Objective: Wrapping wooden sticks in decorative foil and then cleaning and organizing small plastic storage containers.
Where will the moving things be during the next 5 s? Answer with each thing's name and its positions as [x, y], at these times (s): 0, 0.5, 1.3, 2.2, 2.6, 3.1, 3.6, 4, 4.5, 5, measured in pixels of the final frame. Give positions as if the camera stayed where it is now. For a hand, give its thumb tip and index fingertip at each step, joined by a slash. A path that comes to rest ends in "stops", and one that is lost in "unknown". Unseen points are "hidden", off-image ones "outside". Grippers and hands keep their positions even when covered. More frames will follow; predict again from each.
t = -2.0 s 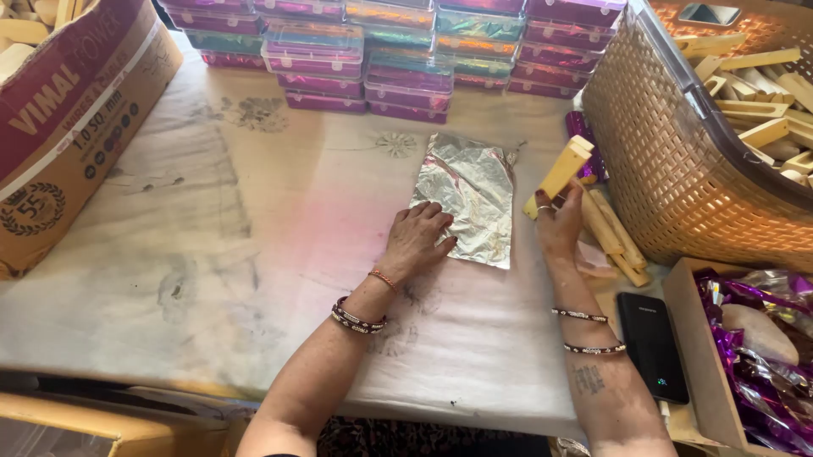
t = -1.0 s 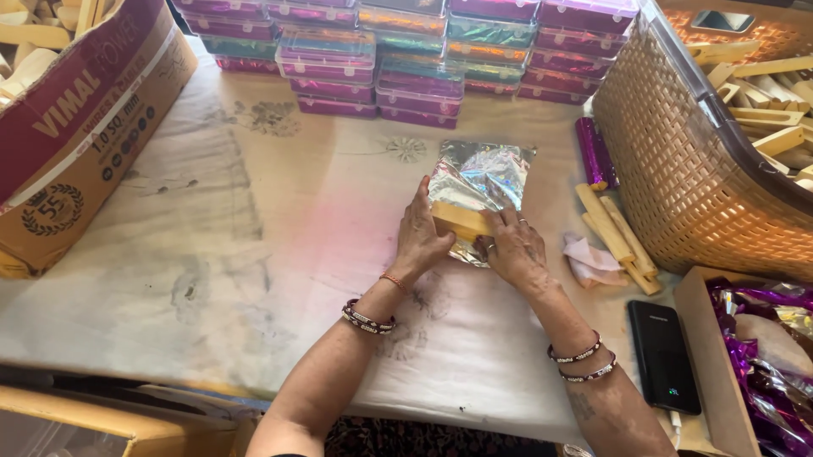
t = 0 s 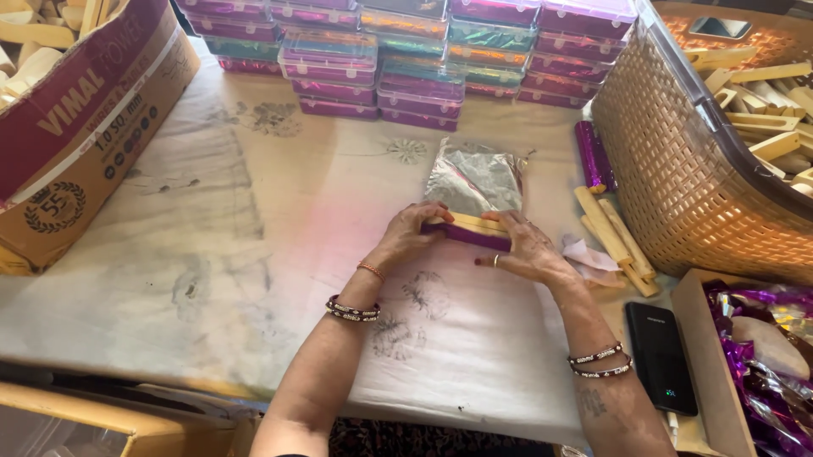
purple and silver foil sheet: [474, 197] [468, 204] [471, 207] [474, 212] [476, 208] [474, 216] [478, 227] stops
left hand: [440, 235]/[448, 219] [444, 222]/[442, 218] [443, 220]/[436, 221] [451, 236]/[457, 222] [452, 234]/[459, 218] [446, 220]/[447, 218] [450, 241]/[448, 223] [448, 237]/[453, 215] [450, 224]/[447, 216] [455, 219]/[453, 211]
right hand: [480, 265]/[484, 216] [495, 238]/[489, 219] [501, 225]/[501, 226] [520, 216]/[522, 202] [498, 241]/[498, 222] [503, 229]/[502, 220] [512, 224]/[512, 216] [498, 240]/[501, 221] [502, 227]/[502, 219] [508, 220]/[510, 217]

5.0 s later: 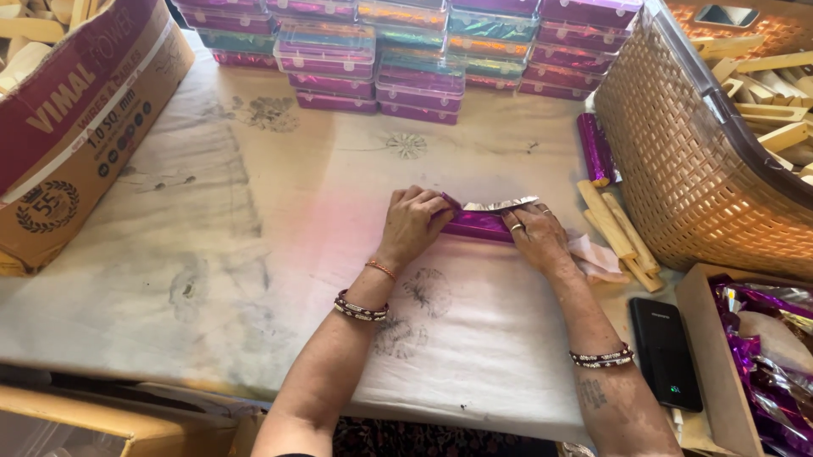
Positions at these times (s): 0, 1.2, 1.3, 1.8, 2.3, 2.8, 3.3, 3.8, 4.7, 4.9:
right hand: [506, 215]/[508, 212] [510, 214]/[511, 214] [512, 215]/[513, 214] [504, 230]/[503, 210] [506, 223]/[502, 214] [510, 216]/[504, 213] [501, 230]/[502, 210] [501, 223]/[498, 217] [496, 233]/[495, 214] [497, 232]/[495, 215]

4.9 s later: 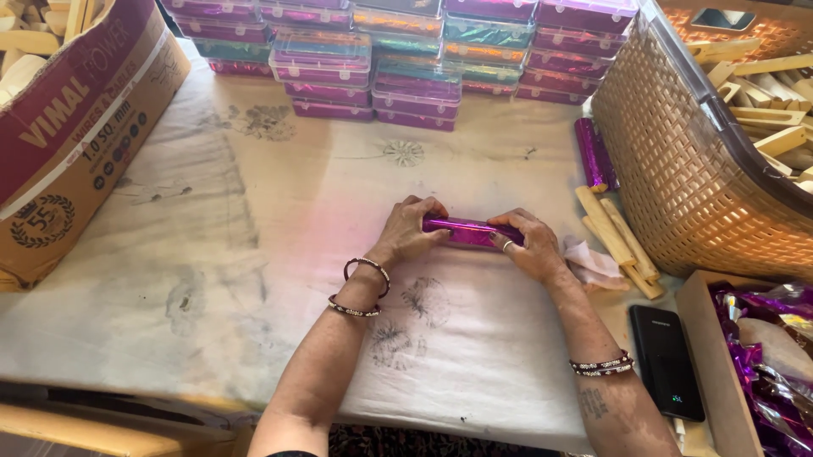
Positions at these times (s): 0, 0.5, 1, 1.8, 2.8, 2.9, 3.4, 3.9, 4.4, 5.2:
purple and silver foil sheet: [473, 232] [471, 226] [473, 224] [474, 221] [469, 220] [469, 221] [468, 219] [478, 201] [529, 161] [570, 145]
left hand: [445, 235]/[443, 215] [449, 226]/[444, 214] [442, 228]/[447, 211] [442, 214]/[446, 207] [439, 208]/[439, 205] [439, 208]/[437, 205] [436, 206]/[435, 202] [433, 205]/[434, 182] [443, 226]/[444, 218] [443, 226]/[445, 218]
right hand: [494, 239]/[492, 222] [496, 229]/[493, 220] [497, 238]/[501, 210] [504, 219]/[501, 208] [500, 228]/[498, 210] [500, 228]/[498, 211] [500, 237]/[497, 210] [516, 228]/[518, 199] [544, 197]/[560, 179] [572, 178]/[594, 172]

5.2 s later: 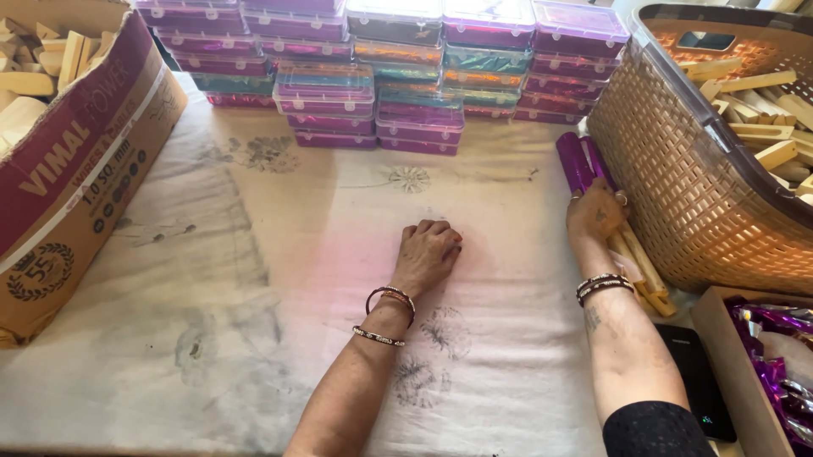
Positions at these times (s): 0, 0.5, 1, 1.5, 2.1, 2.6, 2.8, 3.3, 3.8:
slotted wooden stick: hidden hidden hidden [497, 272] [470, 238] [453, 228] [472, 260] [481, 257] [478, 257]
wooden stick with end holes: hidden hidden hidden [485, 265] [509, 256] [516, 246] [509, 243] [485, 263] [484, 279]
left hand: [456, 250]/[457, 241] [456, 250]/[457, 242] [455, 251]/[455, 244] [479, 282]/[473, 249] [444, 238]/[440, 230] [439, 232]/[437, 226] [458, 237]/[461, 231] [453, 226]/[440, 197] [349, 199]/[297, 193]
right hand: [575, 194]/[596, 188] [592, 209]/[610, 208] [585, 251]/[613, 239] [481, 282]/[480, 249] [515, 244]/[518, 235] [508, 253]/[509, 236] [503, 251]/[505, 232] [478, 275]/[486, 239] [480, 270]/[486, 240]

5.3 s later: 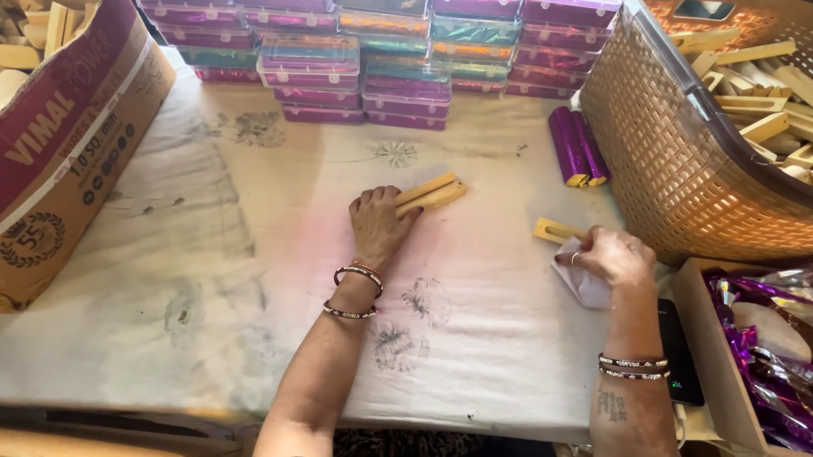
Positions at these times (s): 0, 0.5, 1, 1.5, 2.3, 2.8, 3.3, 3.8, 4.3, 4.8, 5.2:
slotted wooden stick: [417, 193] [420, 190] [438, 180] [467, 221] [487, 225] [489, 220] [491, 224] [485, 222] [492, 223] [490, 227] [487, 228]
pale pink cloth: [582, 273] [520, 234] [511, 242] [501, 253] [463, 233] [514, 201] [525, 218] [498, 217] [465, 230] [520, 199] [517, 217]
left hand: [419, 209]/[400, 195] [417, 209]/[409, 191] [419, 196]/[418, 186] [444, 237]/[445, 216] [458, 223]/[456, 202] [465, 240]/[467, 216] [466, 238]/[466, 217] [463, 239]/[458, 227] [453, 241]/[458, 225] [457, 240]/[455, 233] [458, 237]/[456, 223]
right hand: [557, 258]/[587, 250] [496, 214]/[498, 212] [516, 228]/[511, 219] [499, 249]/[494, 232] [477, 237]/[469, 208] [506, 217]/[511, 197] [521, 219]/[527, 199] [497, 234]/[492, 205] [483, 234]/[471, 209] [521, 219]/[524, 193] [519, 232]/[515, 205]

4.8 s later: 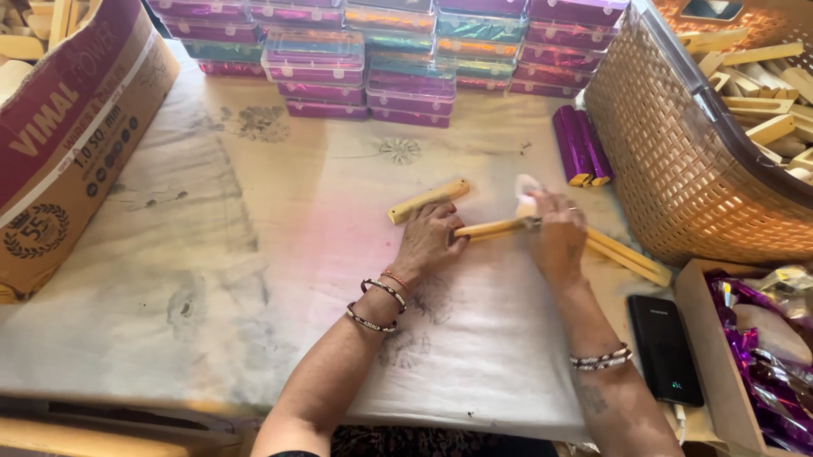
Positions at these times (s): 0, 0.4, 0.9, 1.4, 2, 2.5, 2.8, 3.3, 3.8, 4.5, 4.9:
slotted wooden stick: [495, 227] [493, 228] [487, 231] [487, 229] [491, 220] [489, 218] [489, 222] [493, 225] [432, 176] [408, 176] [408, 176]
wooden stick with end holes: [428, 201] [428, 201] [428, 201] [428, 201] [428, 201] [428, 201] [428, 201] [428, 201] [428, 201] [435, 200] [469, 232]
pale pink cloth: [527, 199] [523, 218] [478, 228] [496, 207] [523, 211] [506, 214] [507, 203] [527, 217] [511, 214] [523, 208] [477, 222]
left hand: [463, 239]/[460, 232] [464, 236]/[462, 222] [467, 241]/[460, 220] [469, 232]/[460, 230] [468, 238]/[465, 212] [465, 226]/[470, 215] [470, 240]/[471, 217] [467, 237]/[461, 226] [417, 188]/[409, 182] [427, 216]/[415, 203] [470, 245]/[460, 225]
right hand: [527, 220]/[530, 194] [525, 232]/[521, 206] [493, 243]/[475, 212] [504, 228]/[500, 200] [524, 222]/[525, 192] [508, 231]/[506, 195] [503, 219]/[509, 184] [531, 223]/[526, 202] [528, 233]/[514, 206] [525, 217]/[525, 205] [487, 233]/[484, 221]

